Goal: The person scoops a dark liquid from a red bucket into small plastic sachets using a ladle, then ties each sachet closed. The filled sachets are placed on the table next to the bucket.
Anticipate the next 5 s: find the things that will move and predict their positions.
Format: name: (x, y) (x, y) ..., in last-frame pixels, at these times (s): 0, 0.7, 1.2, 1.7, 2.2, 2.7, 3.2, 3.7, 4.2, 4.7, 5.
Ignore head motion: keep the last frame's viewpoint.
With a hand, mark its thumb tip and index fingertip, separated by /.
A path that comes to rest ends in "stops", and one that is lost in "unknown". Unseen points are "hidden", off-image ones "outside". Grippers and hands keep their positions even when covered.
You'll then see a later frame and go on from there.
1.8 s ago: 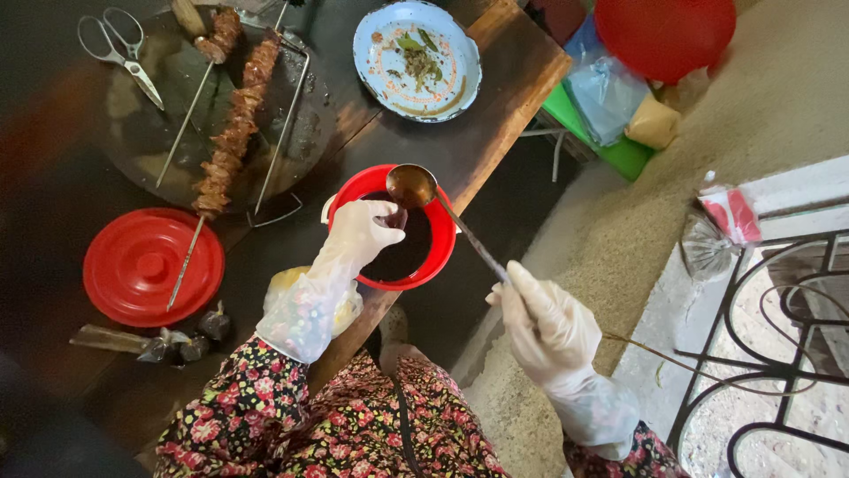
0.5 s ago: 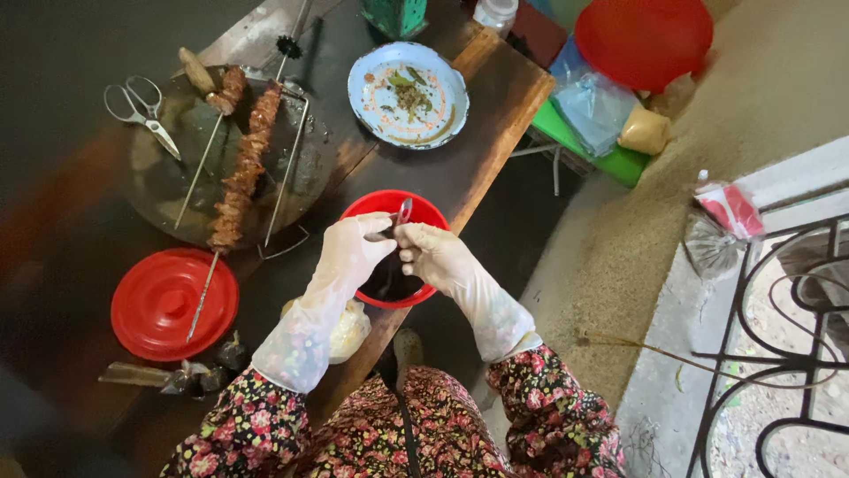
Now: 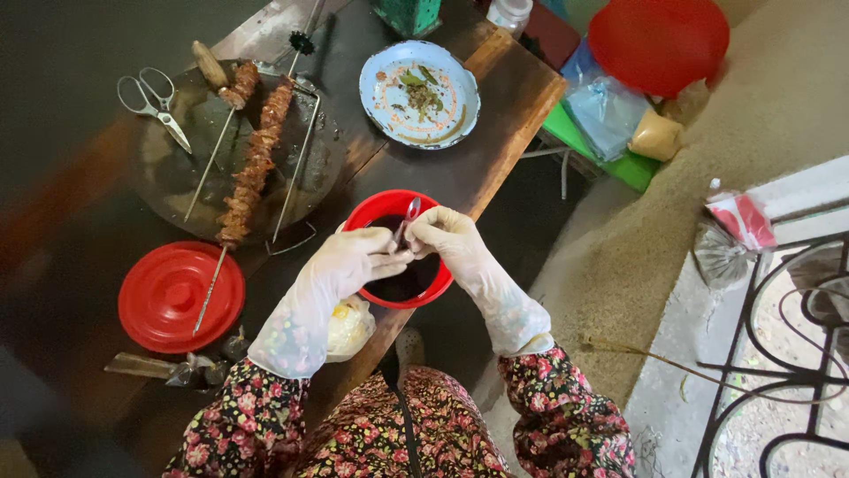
small plastic sachet: (399, 242) (394, 247) (389, 243) (408, 246) (391, 249) (339, 266) (283, 293) (294, 289) (375, 283) (462, 147) (488, 112)
rubber band: hidden hidden hidden hidden hidden hidden hidden hidden hidden (489, 156) (525, 88)
left hand: (389, 234)/(393, 241) (382, 234)/(381, 229) (382, 225)/(377, 226) (392, 248)/(404, 238) (387, 250)/(386, 235) (354, 266)/(348, 252) (271, 277)/(270, 273) (295, 274)/(291, 265) (370, 278)/(371, 272) (469, 133)/(454, 135) (509, 82)/(489, 87)
right hand: (416, 224)/(417, 229) (411, 237)/(413, 232) (406, 243)/(405, 238) (421, 243)/(413, 238) (409, 236)/(411, 233) (348, 261)/(345, 248) (343, 311)/(349, 304) (356, 317)/(356, 312) (388, 263)/(390, 244) (511, 174)/(514, 203) (540, 91)/(539, 111)

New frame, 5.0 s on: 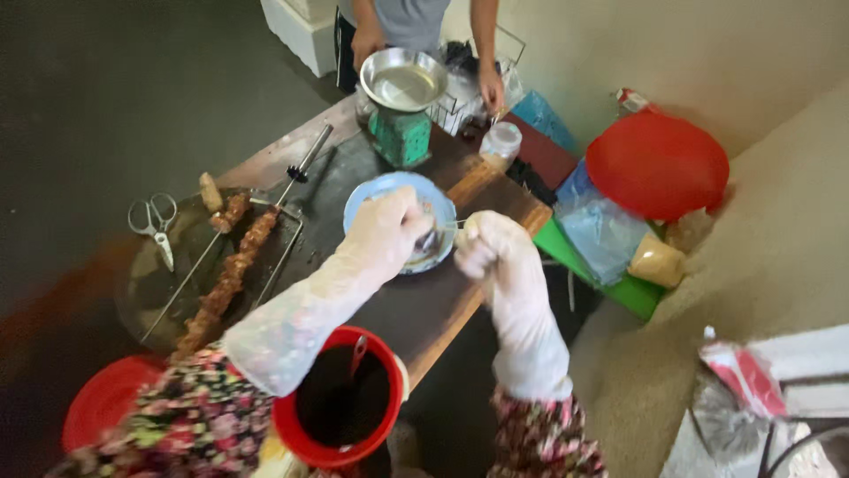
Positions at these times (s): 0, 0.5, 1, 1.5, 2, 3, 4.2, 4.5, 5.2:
small plastic sachet: (426, 239) (439, 254) (383, 260) (375, 242) (375, 248) (358, 257) (337, 159) (303, 114) hidden
left hand: (446, 215)/(428, 217) (439, 229)/(424, 237) (378, 243)/(369, 246) (361, 222)/(374, 226) (343, 225)/(357, 227) (351, 237)/(343, 239) (129, 405)/(136, 395) (119, 436)/(125, 426) (239, 286)/(282, 270)
right hand: (459, 234)/(460, 250) (437, 247)/(422, 254) (409, 241)/(401, 247) (383, 249)/(378, 236) (371, 241)/(368, 241) (358, 231)/(351, 222) (346, 145)/(341, 144) (306, 94)/(304, 94) (214, 220)/(226, 223)

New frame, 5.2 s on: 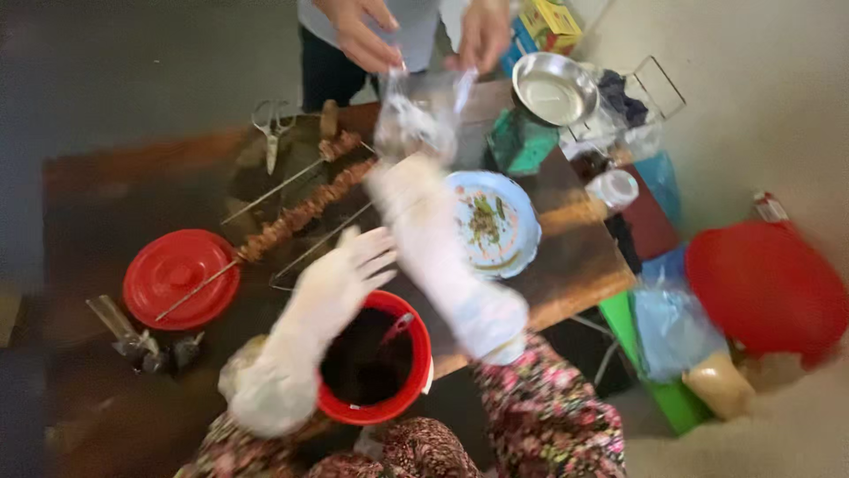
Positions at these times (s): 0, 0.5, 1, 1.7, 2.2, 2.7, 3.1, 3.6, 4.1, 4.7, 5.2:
small plastic sachet: hidden hidden hidden hidden hidden (301, 303) (300, 357) (308, 367) (305, 380) (343, 398) (380, 309)
white and yellow plastic bag: (243, 372) (243, 372) (296, 355) (303, 357) (288, 359) (297, 364) stops
left hand: (348, 233)/(384, 235) (362, 259)/(370, 253) (289, 336)/(292, 325) (286, 330)/(296, 317) (273, 329)/(280, 300) (290, 317)/(306, 313) (300, 361)/(316, 350) (310, 353)/(324, 353) (323, 349)/(336, 334) (351, 337)/(352, 342) (387, 310)/(366, 310)
right hand: (376, 171)/(380, 177) (520, 274)/(523, 261) (306, 383)/(302, 365) (334, 380)/(342, 372) (324, 360)/(317, 370) (278, 366)/(289, 328) (329, 337)/(329, 350) (336, 352)/(340, 332) (327, 361)/(330, 360) (368, 350)/(368, 347) (387, 314)/(389, 295)

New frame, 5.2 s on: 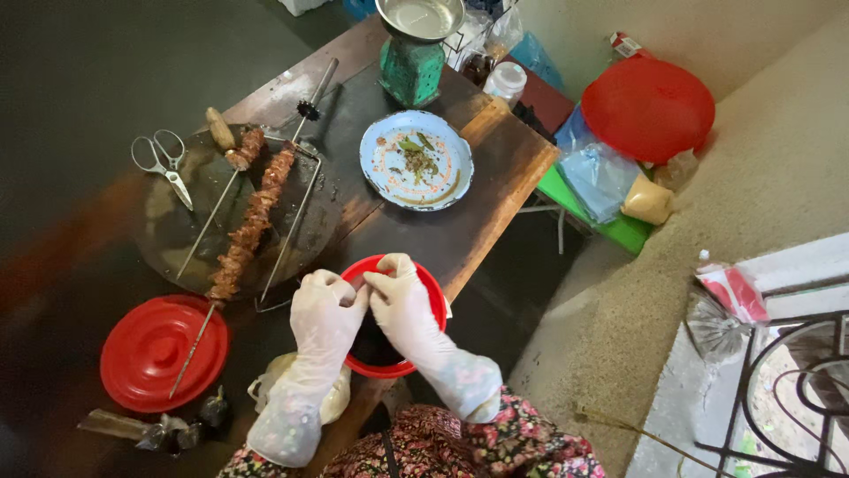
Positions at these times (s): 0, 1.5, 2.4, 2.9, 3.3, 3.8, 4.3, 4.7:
metal ladle: hidden (394, 294) (411, 297) (414, 303) (410, 304) (431, 304) (454, 311) (455, 304)
small plastic sachet: (363, 292) (331, 281) (339, 292) (345, 295) (345, 299) (343, 298) (377, 306) (395, 309)
left hand: (370, 290)/(351, 300) (311, 273)/(320, 262) (331, 296)/(339, 280) (332, 297)/(345, 282) (336, 299)/(346, 282) (343, 309)/(346, 282) (377, 322)/(379, 301) (402, 320)/(408, 301)
right hand: (372, 292)/(364, 276) (392, 281)/(397, 281) (417, 306)/(424, 305) (420, 313)/(421, 297) (436, 339)/(425, 318) (480, 304)/(470, 301) (520, 313)/(509, 306) (538, 323)/(526, 309)

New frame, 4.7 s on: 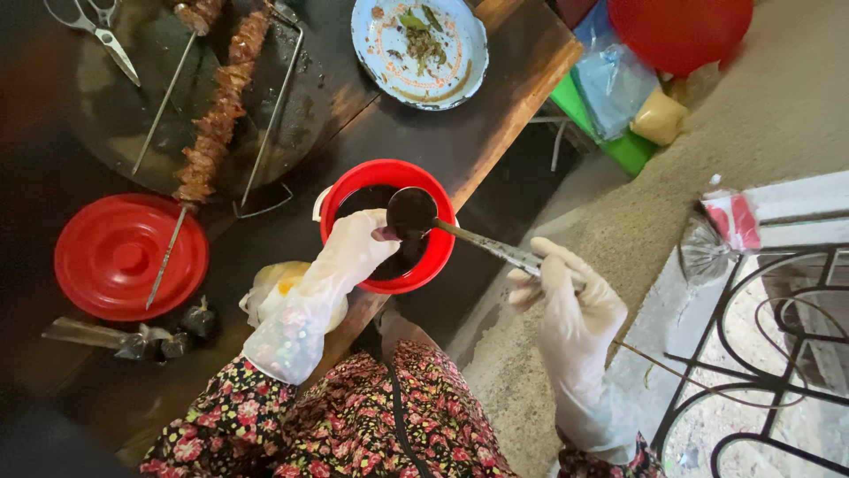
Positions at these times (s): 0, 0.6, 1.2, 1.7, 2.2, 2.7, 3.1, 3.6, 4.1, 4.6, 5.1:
metal ladle: (471, 238) (448, 243) (457, 236) (392, 179) stops
small plastic sachet: (386, 234) (394, 218) (372, 214) (389, 214) (388, 220) (384, 224) (385, 221) (393, 221) (407, 223) (405, 217) (400, 229)
left hand: (393, 247)/(400, 227) (400, 231)/(404, 210) (371, 231)/(375, 206) (386, 229)/(386, 199) (358, 210)/(367, 213) (379, 200)/(383, 195) (374, 202)/(380, 192) (408, 250)/(404, 184) (418, 223)/(413, 218) (412, 229)/(408, 217) (408, 223)/(408, 210)
right hand: (552, 262)/(539, 245) (501, 347)/(498, 310) (487, 259)/(485, 242) (412, 224)/(401, 229) (411, 216)/(411, 217) (393, 228)/(397, 220) (406, 228)/(404, 221) (418, 216)/(413, 208) (430, 226)/(436, 219) (424, 222)/(429, 215) (421, 232)/(427, 209)

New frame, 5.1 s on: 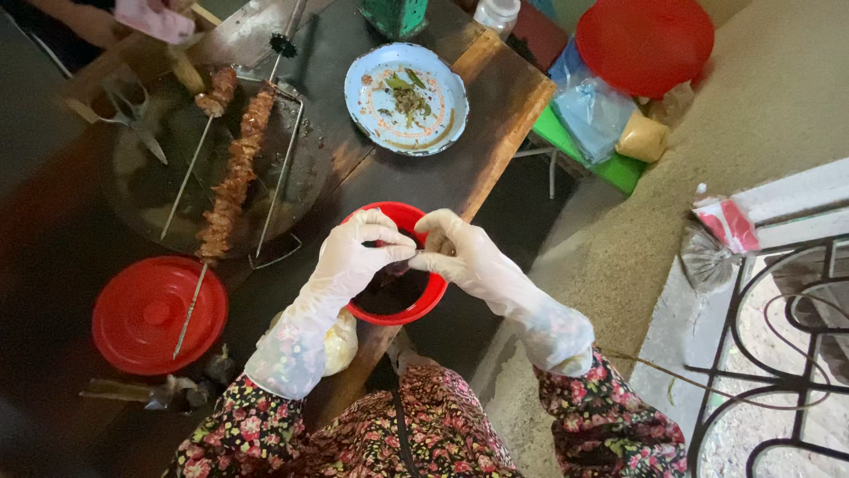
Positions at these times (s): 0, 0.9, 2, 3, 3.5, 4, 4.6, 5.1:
small plastic sachet: (399, 262) (409, 242) (400, 225) (377, 224) (331, 270) (315, 248) (292, 275) (277, 288)
left hand: (407, 256)/(406, 244) (426, 212)/(427, 189) (400, 198)/(404, 196) (383, 198)/(385, 197) (354, 249)/(337, 173) (321, 228)/(319, 218) (289, 255)/(295, 242) (260, 273)/(263, 271)
right hand: (418, 262)/(422, 241) (427, 229)/(428, 225) (396, 255)/(435, 197) (387, 228)/(368, 224) (355, 242)/(362, 227) (337, 214)/(338, 231) (324, 241)/(299, 231) (275, 263)/(273, 258)

